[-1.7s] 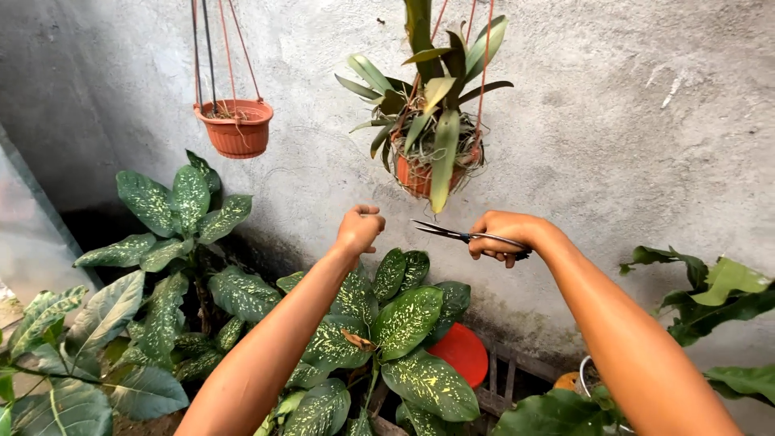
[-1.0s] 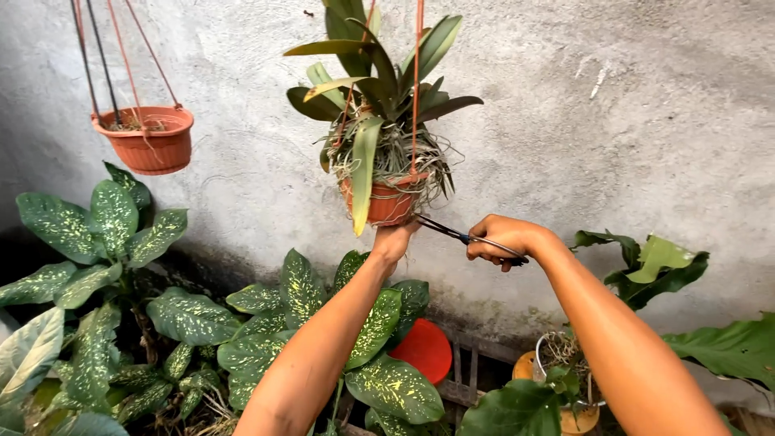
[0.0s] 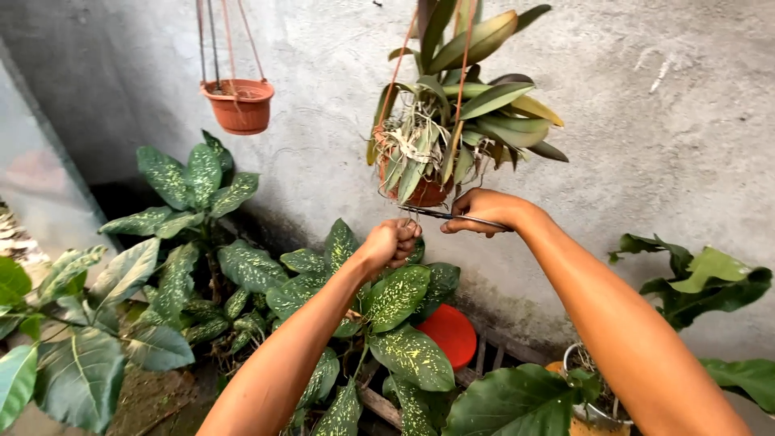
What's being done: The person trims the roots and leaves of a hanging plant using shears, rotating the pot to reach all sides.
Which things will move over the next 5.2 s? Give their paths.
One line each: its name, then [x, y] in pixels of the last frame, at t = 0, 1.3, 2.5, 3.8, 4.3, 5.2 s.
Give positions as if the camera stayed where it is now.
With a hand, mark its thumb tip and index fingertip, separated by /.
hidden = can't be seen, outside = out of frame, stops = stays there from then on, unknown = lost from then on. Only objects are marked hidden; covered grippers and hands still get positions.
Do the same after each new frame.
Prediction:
black metal shears: [453, 218] [509, 194] [475, 130] [512, 127] [505, 167] [486, 176]
orchid in terracotta hanging pot: [430, 136] [455, 96] [441, 107] [460, 111] [440, 109] [451, 116]
left hand: [413, 224]/[413, 235] [440, 145]/[451, 105] [433, 123]/[438, 108] [446, 150]/[466, 121] [423, 133]/[403, 109] [416, 134]/[406, 124]
right hand: [444, 232]/[461, 232] [497, 202]/[521, 215] [458, 130]/[472, 108] [495, 131]/[486, 131] [490, 176]/[504, 194] [457, 159]/[472, 190]

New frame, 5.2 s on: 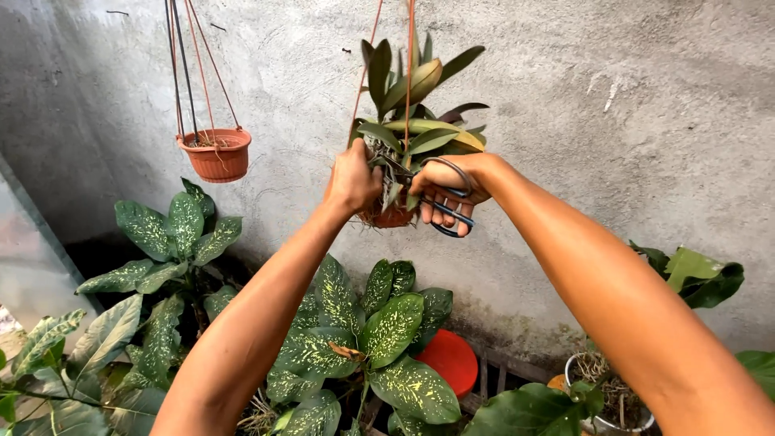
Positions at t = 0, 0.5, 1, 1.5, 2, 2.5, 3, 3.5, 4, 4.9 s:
black metal shears: [441, 203] [427, 191] [425, 195] [429, 199] [458, 189] [438, 209] [420, 212] [418, 206] [443, 236] [451, 170]
left hand: [373, 167]/[363, 158] [368, 176]/[366, 166] [365, 189]/[363, 177] [352, 173]/[347, 149] [397, 200]/[386, 172] [359, 193]/[353, 172] [364, 201]/[356, 190] [382, 218]/[384, 214] [370, 275]/[376, 272] [417, 166]/[412, 155]
right hand: [412, 190]/[429, 218] [407, 196]/[425, 200] [398, 203]/[420, 202] [406, 199]/[426, 211] [460, 197]/[468, 193] [438, 220]/[445, 229] [417, 223]/[431, 230] [418, 217]/[440, 195] [460, 245]/[458, 235] [449, 169]/[459, 177]

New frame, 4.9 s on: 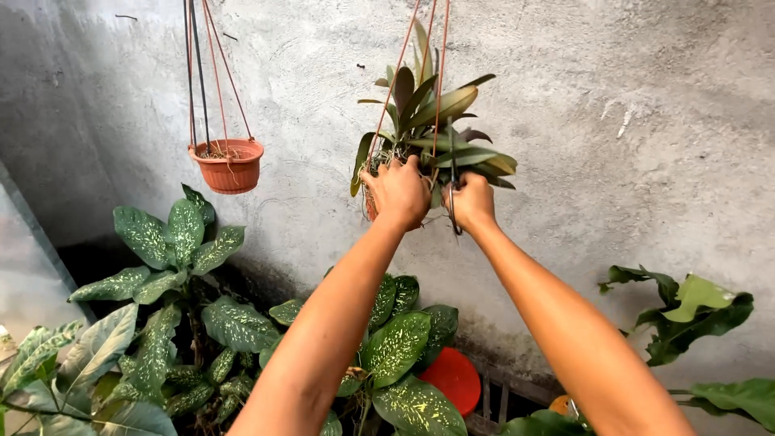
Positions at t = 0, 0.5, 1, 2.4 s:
black metal shears: [453, 182] [461, 199] [483, 217] [434, 221]
orchid in terracotta hanging pot: [415, 148] [429, 157] [426, 154] [458, 144]
left hand: [420, 177]/[415, 166] [395, 168]/[386, 160] [419, 174]/[409, 172] [342, 218]/[343, 226]
right hand: [451, 181]/[460, 189] [456, 212]/[459, 214] [468, 234]/[487, 237] [411, 216]/[432, 245]

